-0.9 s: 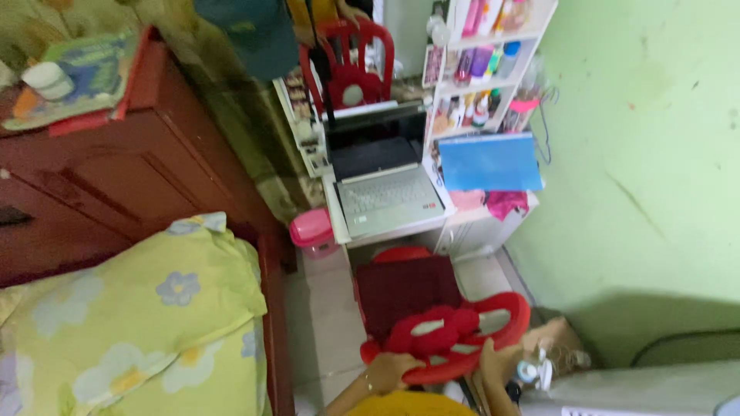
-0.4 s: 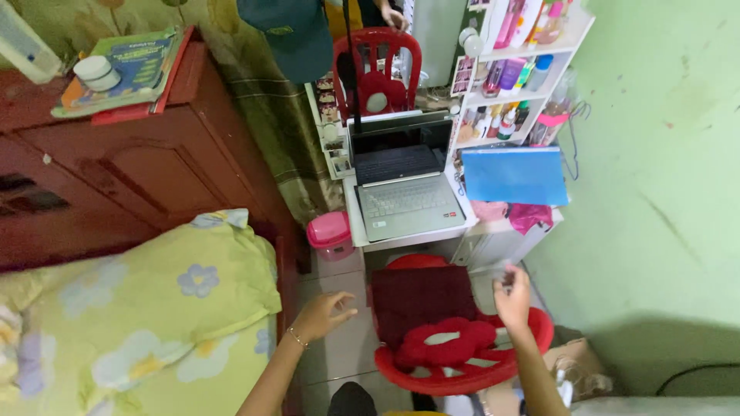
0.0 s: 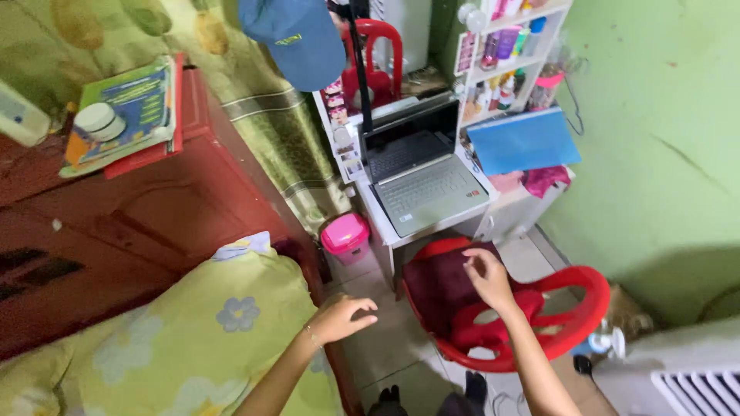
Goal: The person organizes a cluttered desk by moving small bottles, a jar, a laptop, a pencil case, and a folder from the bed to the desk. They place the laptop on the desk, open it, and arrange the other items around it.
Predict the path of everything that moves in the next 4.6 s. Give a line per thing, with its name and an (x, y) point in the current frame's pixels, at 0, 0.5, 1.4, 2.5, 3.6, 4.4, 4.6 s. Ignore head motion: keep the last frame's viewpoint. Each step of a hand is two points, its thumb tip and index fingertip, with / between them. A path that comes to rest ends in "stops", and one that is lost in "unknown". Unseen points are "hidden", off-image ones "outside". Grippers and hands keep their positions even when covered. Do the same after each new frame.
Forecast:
left hand: (374, 318)/(373, 308) (398, 328)/(384, 316) (399, 348)/(394, 315) (420, 342)/(409, 309) (420, 336)/(415, 308) (428, 336)/(423, 310) (430, 337)/(424, 311)
right hand: (467, 265)/(467, 255) (445, 327)/(480, 319) (405, 368)/(442, 335) (418, 365)/(462, 335) (420, 359)/(459, 337) (428, 359)/(468, 339) (428, 360)/(469, 340)

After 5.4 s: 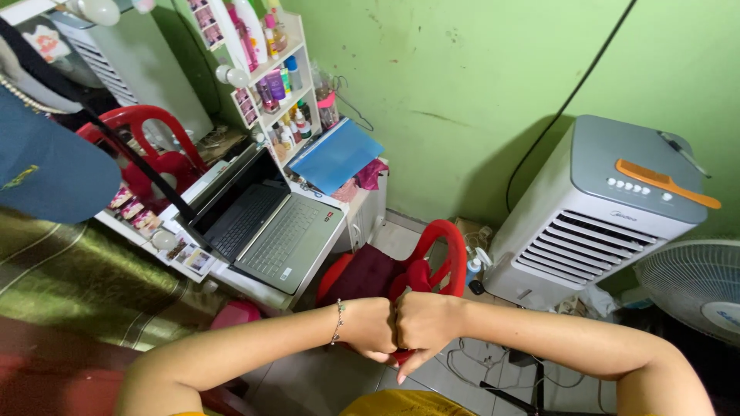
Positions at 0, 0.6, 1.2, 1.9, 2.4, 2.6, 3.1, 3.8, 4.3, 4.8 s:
red plastic chair with cushions: (400, 275) (400, 275) (400, 275) (394, 291) (399, 283) (401, 267) (398, 262) (411, 231) (411, 218) (413, 213)
left hand: (390, 359)/(372, 340) (374, 372)/(348, 349) (362, 375)/(335, 357) (385, 371)/(385, 381) outside outside (307, 400)/(309, 408) (384, 312)/(384, 316) (372, 329)/(372, 333) (394, 360)/(398, 368)
right hand: (407, 382)/(423, 337) (387, 381)/(400, 332) (376, 385)/(383, 335) (434, 289)/(444, 267) (449, 295)/(464, 264) (453, 266)/(468, 235) (459, 250)/(475, 250) (464, 199)/(472, 199) (451, 172)/(460, 171) (447, 156)/(454, 149)

